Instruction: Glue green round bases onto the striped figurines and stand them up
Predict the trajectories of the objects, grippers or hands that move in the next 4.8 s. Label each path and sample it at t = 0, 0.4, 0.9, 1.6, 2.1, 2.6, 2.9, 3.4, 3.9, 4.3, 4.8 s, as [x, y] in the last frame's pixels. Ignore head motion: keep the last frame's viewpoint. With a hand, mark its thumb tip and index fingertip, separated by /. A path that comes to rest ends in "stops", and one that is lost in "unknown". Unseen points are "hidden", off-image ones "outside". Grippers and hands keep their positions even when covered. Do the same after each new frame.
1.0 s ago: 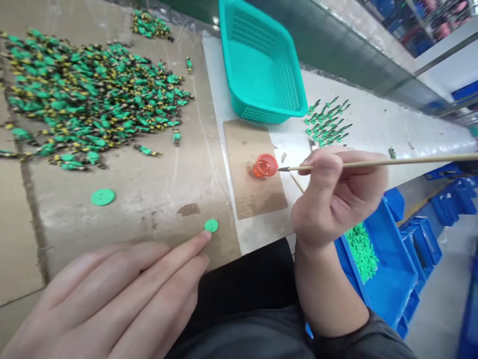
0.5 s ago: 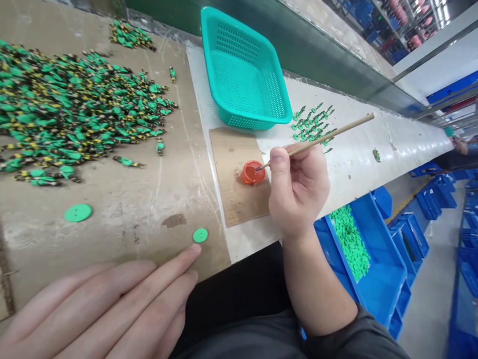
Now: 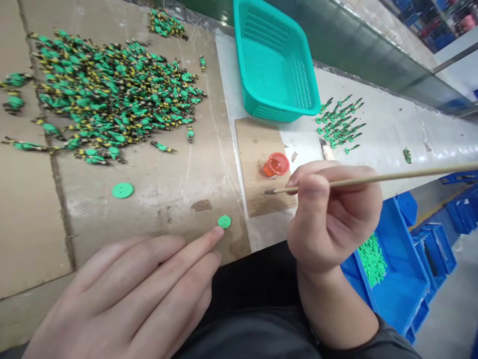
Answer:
thin wooden glue brush: [373, 178] [343, 189] [337, 206] [314, 212] [313, 211] [318, 210] [359, 228] [318, 197] [310, 206] [310, 203] [312, 201]
green striped figurine: hidden hidden hidden hidden hidden hidden hidden [202, 221] [223, 221] [229, 221] [230, 220]
left hand: [198, 275]/[216, 257] [197, 281]/[215, 262] [196, 281]/[216, 260] [198, 278]/[221, 256] [197, 279]/[219, 258] [199, 281]/[219, 257] [173, 266]/[173, 251] [190, 233]/[179, 215] [212, 223]/[225, 222] [217, 223]/[232, 223] [217, 222]/[232, 222]
right hand: [310, 177]/[304, 187] [275, 198]/[273, 202] [267, 212]/[264, 220] [243, 228]/[243, 230] [240, 230]/[240, 230] [274, 212]/[271, 223] [307, 212]/[297, 208] [302, 223]/[296, 213] [283, 231]/[301, 221] [288, 227]/[303, 217] [289, 226]/[303, 216]

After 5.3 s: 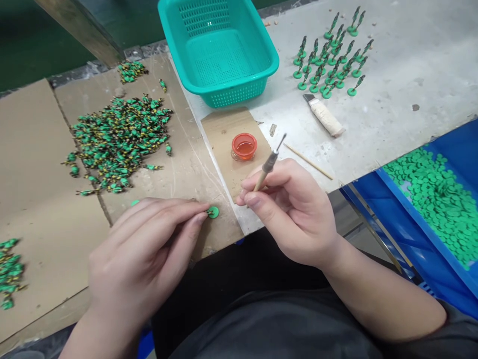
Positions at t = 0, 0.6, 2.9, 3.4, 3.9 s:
thin wooden glue brush: [264, 174] [254, 183] [162, 168] [157, 192] [196, 162]
right hand: [245, 206]/[250, 195] [243, 205]/[246, 209] [207, 196]/[175, 202] [212, 201]/[191, 218] [223, 205]/[206, 217]

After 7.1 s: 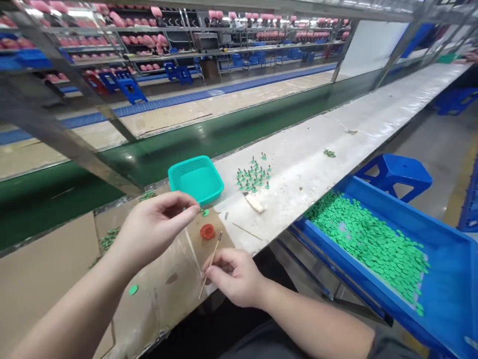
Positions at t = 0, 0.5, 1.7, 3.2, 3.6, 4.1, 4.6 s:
thin wooden glue brush: [211, 264] [247, 278] [201, 338] [191, 285] [211, 271] [230, 261] [242, 256]
green round base: [134, 289] [134, 289] [134, 289] [134, 289] [149, 288] [166, 287] [184, 286]
left hand: [203, 202]/[200, 209] [267, 183]/[261, 176] unknown
right hand: [200, 274]/[201, 277] [241, 292]/[240, 296] [199, 349]/outside [181, 291]/[171, 302] [203, 276]/[195, 283] [221, 265]/[213, 271] [232, 261]/[225, 266]

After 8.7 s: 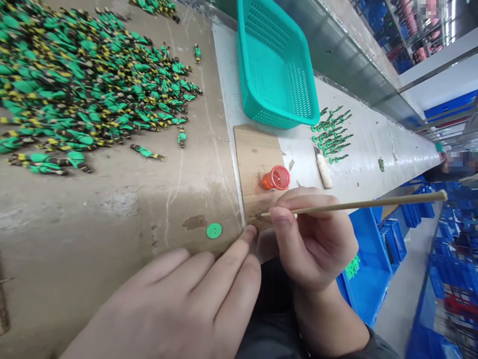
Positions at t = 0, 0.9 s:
right hand: [271, 213]/[278, 213] [285, 215]/[284, 216]

